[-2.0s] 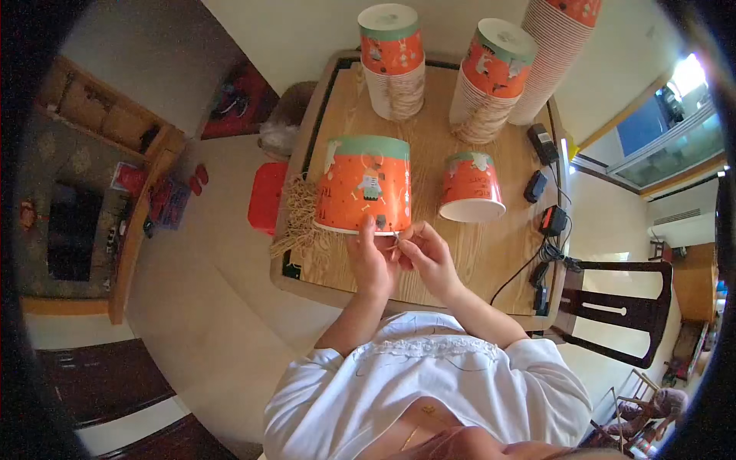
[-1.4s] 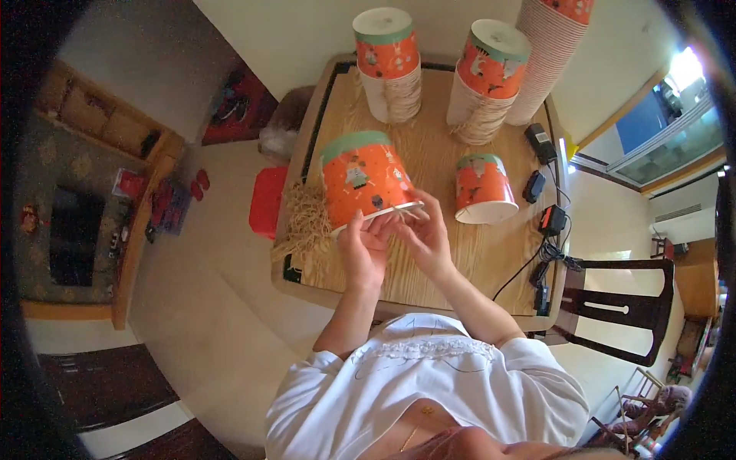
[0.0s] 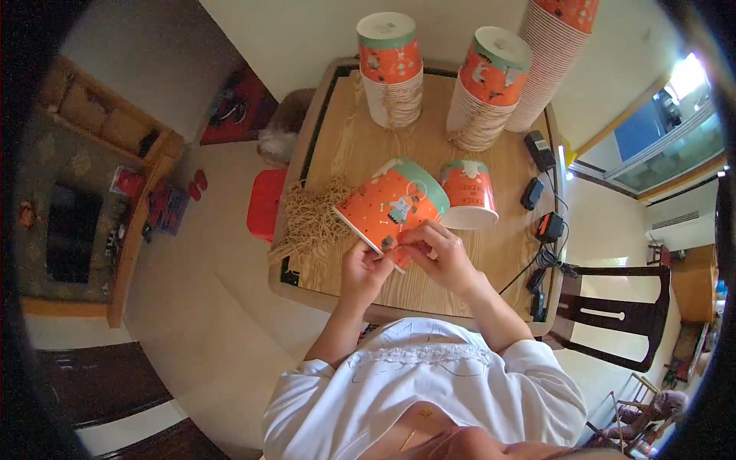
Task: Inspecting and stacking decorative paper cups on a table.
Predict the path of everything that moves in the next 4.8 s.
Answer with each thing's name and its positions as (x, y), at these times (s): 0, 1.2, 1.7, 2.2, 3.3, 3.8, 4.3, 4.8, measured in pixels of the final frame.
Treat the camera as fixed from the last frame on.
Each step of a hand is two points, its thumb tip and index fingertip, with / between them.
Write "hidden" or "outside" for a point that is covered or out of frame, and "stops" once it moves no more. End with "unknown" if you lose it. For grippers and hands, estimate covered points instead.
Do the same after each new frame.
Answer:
orange paper cup with green band: (393, 210) (375, 198) (354, 144) (374, 136) (380, 6) (385, 30) (385, 41) (381, 41)
left hand: (395, 256)/(388, 234) (363, 223)/(357, 200) (346, 170)/(339, 150) (329, 167)/(332, 149) (368, 50)/(352, 32) (374, 68)/(358, 52) (382, 81)/(362, 63) (384, 86)/(365, 68)
right hand: (409, 250)/(408, 242) (432, 192)/(430, 182) (418, 195)/(419, 177) (431, 181)/(425, 174) outside (428, 23)/outside (418, 29)/(408, 4) (395, 34)/(389, 27)

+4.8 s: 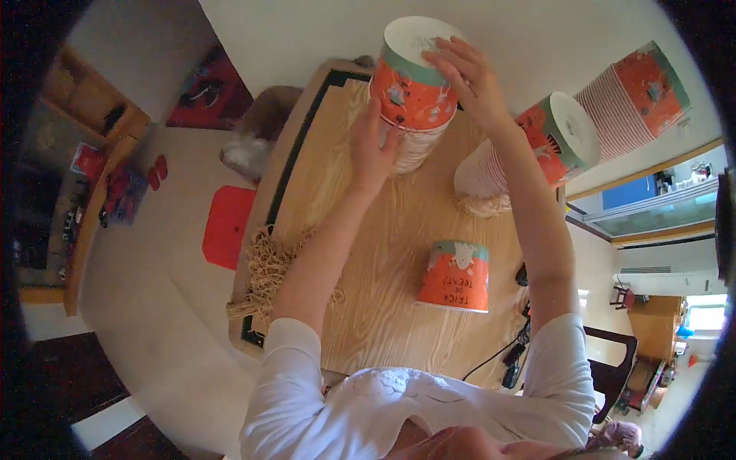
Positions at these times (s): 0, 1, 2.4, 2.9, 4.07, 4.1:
orange paper cup with green band: (455, 276) (457, 276) (386, 301) (377, 300) (381, 305) (384, 307)
left hand: (395, 129)/(376, 99) (335, 304)/(332, 290) (346, 313)/(342, 300) (335, 311)/(328, 297) (395, 321)/(389, 307) (398, 324)/(392, 307)
right hand: (438, 68)/(430, 53) (470, 308)/(479, 272) (423, 334)/(445, 310) (438, 322)/(432, 321) (413, 325)/(421, 307) (408, 329)/(413, 313)

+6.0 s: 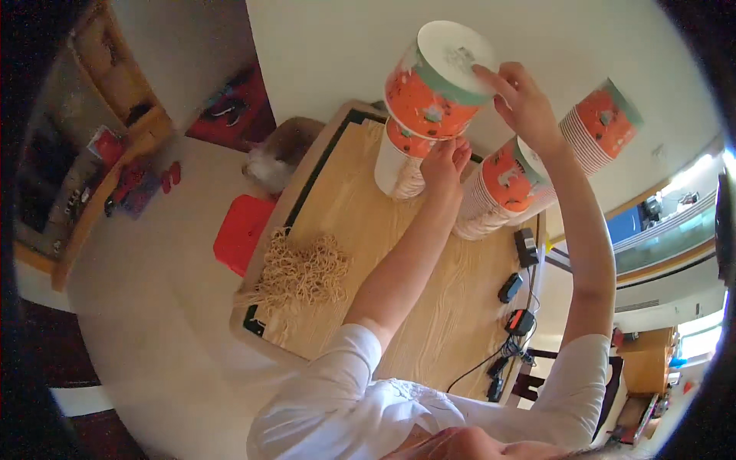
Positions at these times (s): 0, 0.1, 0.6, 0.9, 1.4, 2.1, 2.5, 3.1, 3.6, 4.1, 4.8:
orange paper cup with green band: (440, 80) (445, 77) (429, 101) (427, 105) (426, 111) (421, 113) (427, 112) stops
orange paper cup with green band: hidden hidden hidden hidden hidden hidden hidden (518, 189) (463, 239) (403, 287) (368, 303)
orange paper cup with green band: (516, 174) (516, 174) (516, 174) (516, 174) (516, 174) (516, 174) (520, 166) (552, 150) (553, 187) (476, 279) (467, 302)
left hand: (449, 137)/(454, 136) (447, 127)/(453, 128) (415, 168)/(408, 167) (414, 160)/(408, 159) (409, 160)/(406, 154) (402, 175)/(407, 161) outside outside (409, 262)/(399, 243) (388, 259)/(410, 259) (349, 296)/(351, 283)
right hand: (505, 101)/(483, 72) (500, 92)/(475, 65) (470, 101)/(446, 84) (471, 106)/(443, 88) (470, 113)/(442, 95) (490, 129)/(488, 103) (543, 179)/(546, 171) (582, 159)/(585, 151) (571, 223)/(577, 213) (507, 300)/(512, 294) (487, 321)/(492, 318)

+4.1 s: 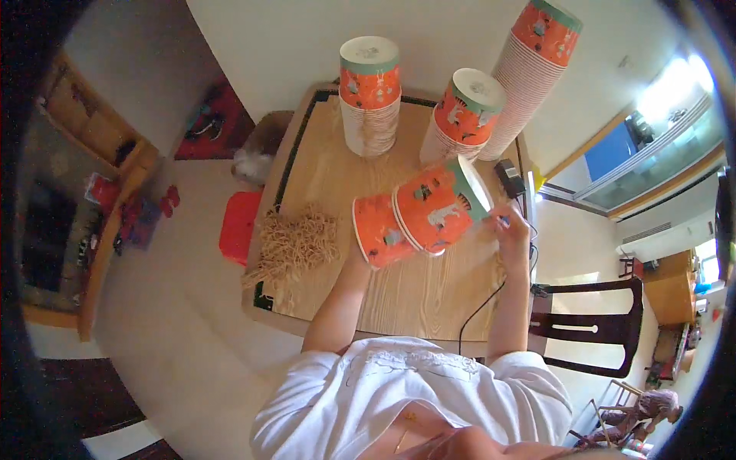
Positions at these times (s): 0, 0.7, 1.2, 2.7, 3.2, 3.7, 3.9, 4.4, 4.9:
orange paper cup with green band: (381, 230) (354, 253) (355, 226) (366, 227) (360, 233) (361, 189) (372, 180) (391, 182) (392, 184)
orange paper cup with green band: (444, 205) (450, 236) (423, 238) stops
left hand: (362, 208)/(386, 206) (333, 248)/(335, 238) (319, 225)/(324, 214) (363, 258)/(354, 236) (351, 251)/(346, 235) (317, 200)/(327, 188) (313, 213)/(313, 204) (344, 231)/(348, 224) (344, 230)/(350, 223)
right hand: (485, 222)/(489, 215) (479, 253)/(482, 249) (410, 274)/(414, 262) (381, 252)/(381, 247) (387, 248)/(386, 237) (406, 197)/(415, 155) (426, 181)/(432, 148) (440, 193)/(446, 164) (436, 206)/(443, 176)

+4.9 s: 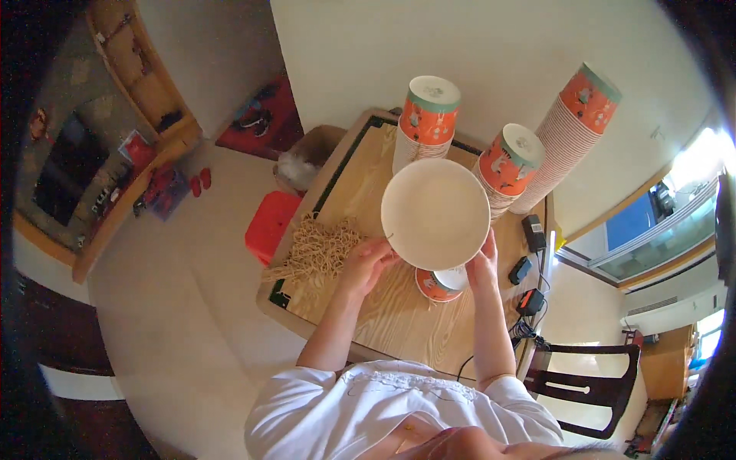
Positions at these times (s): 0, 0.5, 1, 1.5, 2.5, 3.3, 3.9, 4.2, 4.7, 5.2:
orange paper cup with green band: (436, 214) (474, 90) (434, 86) (432, 96) (427, 103) stops
left hand: (384, 245)/(391, 240) (381, 235)/(378, 227) (419, 159)/(414, 156) (420, 155)/(415, 153) (422, 151)/(417, 151) (418, 151)/(416, 147) (422, 155)/(426, 146) (423, 152)/(424, 145) (414, 152)/(417, 141) (414, 157)/(417, 145)
right hand: (469, 241)/(480, 217) (523, 112)/(521, 88) (474, 91)/(462, 77) (471, 104)/(459, 90) (465, 106)/(456, 94) (435, 157)/(436, 151) (434, 159)/(434, 149) (438, 157)/(438, 150) (452, 131)/(449, 119) (453, 125)/(443, 102)

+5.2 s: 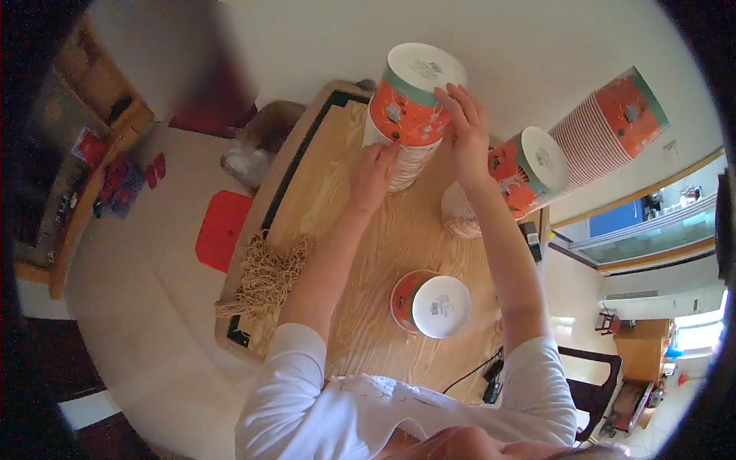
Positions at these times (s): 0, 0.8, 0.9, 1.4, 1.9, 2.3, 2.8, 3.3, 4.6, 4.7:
orange paper cup with green band: hidden hidden hidden (357, 335) (369, 326) (365, 306) (338, 289) (357, 274) (396, 320) (395, 329)
orange paper cup with green band: (431, 305) (420, 311) (411, 318) (408, 339) (432, 344) (441, 332) (460, 321) (466, 351) stops
left hand: (390, 161)/(395, 145) (363, 311)/(369, 307) (356, 308)/(368, 307) (346, 319)/(361, 315) (349, 314)/(362, 314) (338, 305)/(345, 293) (315, 314)/(316, 287) (335, 295)/(336, 268) (390, 370)/(392, 350) (393, 377)/(395, 356)
right hand: (452, 124)/(441, 91) (430, 336)/(437, 333) (431, 335)/(440, 333) (437, 341)/(447, 341) (460, 338)/(472, 337) (473, 322)/(482, 319) (478, 304)/(486, 303) (393, 326)/(394, 309) (408, 366)/(412, 360) (405, 378)/(410, 373)

